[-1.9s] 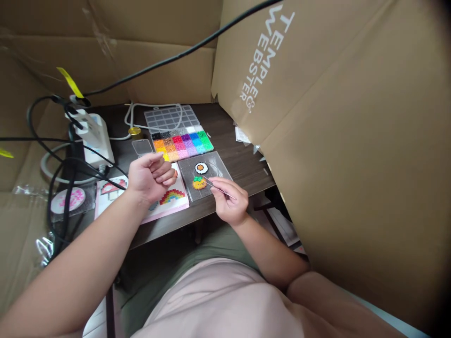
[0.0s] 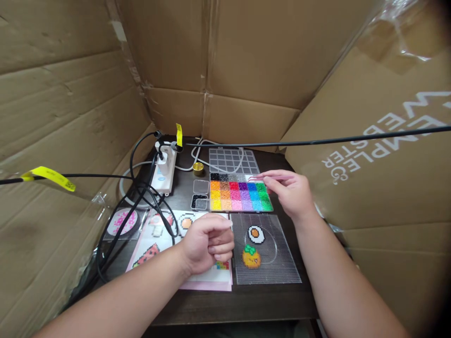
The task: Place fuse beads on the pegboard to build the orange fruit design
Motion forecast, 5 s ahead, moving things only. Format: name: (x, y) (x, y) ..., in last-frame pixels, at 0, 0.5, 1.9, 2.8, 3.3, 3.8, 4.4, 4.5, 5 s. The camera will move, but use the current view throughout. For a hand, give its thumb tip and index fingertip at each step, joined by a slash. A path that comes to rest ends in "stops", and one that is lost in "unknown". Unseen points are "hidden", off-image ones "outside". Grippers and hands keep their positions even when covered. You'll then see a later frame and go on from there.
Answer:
pink tweezers: (265, 177) (240, 186) (239, 187) (252, 179) (289, 252) (284, 268) stops
left hand: (231, 224)/(207, 236) (230, 221)/(207, 233) (227, 218)/(204, 230) (223, 212)/(201, 227) stops
right hand: (262, 177)/(259, 176) (233, 187)/(231, 188) (233, 188)/(232, 189) (250, 177)/(248, 179) (293, 251)/(290, 250) (279, 265)/(273, 264) stops

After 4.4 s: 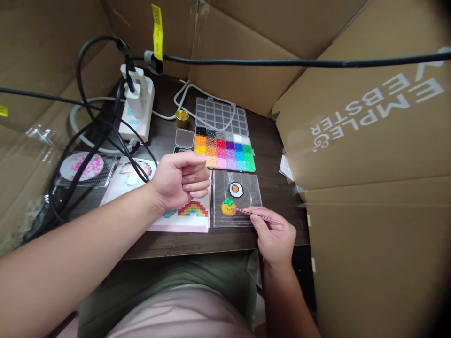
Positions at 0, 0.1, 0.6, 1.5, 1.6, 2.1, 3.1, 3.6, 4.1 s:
pink tweezers: (255, 215) (255, 215) (257, 216) (235, 136) (245, 140) (288, 205) (260, 215) stops
left hand: (208, 161)/(180, 173) (208, 161)/(180, 173) (208, 162)/(180, 173) (212, 165)/(186, 176) (211, 166)/(185, 176) (213, 168)/(185, 175) stops
right hand: (253, 213)/(247, 212) (252, 213)/(247, 212) (254, 214)/(250, 213) (231, 135)/(228, 136) (237, 137)/(234, 137) (273, 203)/(277, 204) (251, 212)/(247, 212) stops

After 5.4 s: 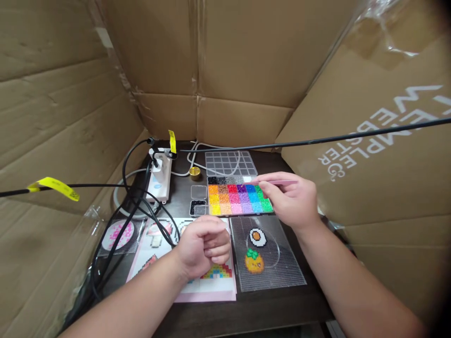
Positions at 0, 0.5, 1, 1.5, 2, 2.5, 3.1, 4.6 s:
pink tweezers: (268, 182) (246, 187) (240, 187) (230, 192) (230, 193) (232, 191) (233, 191) (235, 187)
right hand: (259, 181)/(254, 182) (240, 186)/(237, 189) (233, 188)/(231, 189) (223, 193)/(222, 194) (222, 193)/(223, 196) (225, 190)/(225, 193) (225, 190)/(226, 192) (234, 185)/(230, 188)

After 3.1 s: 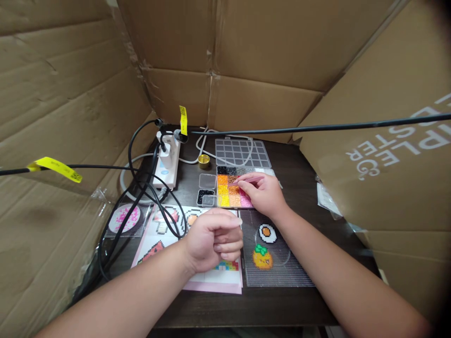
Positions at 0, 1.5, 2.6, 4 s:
pink tweezers: (245, 182) (249, 178) (311, 285) (269, 319)
right hand: (237, 181)/(236, 183) (247, 176)/(243, 179) (305, 282)/(300, 283) (266, 335)/(254, 314)

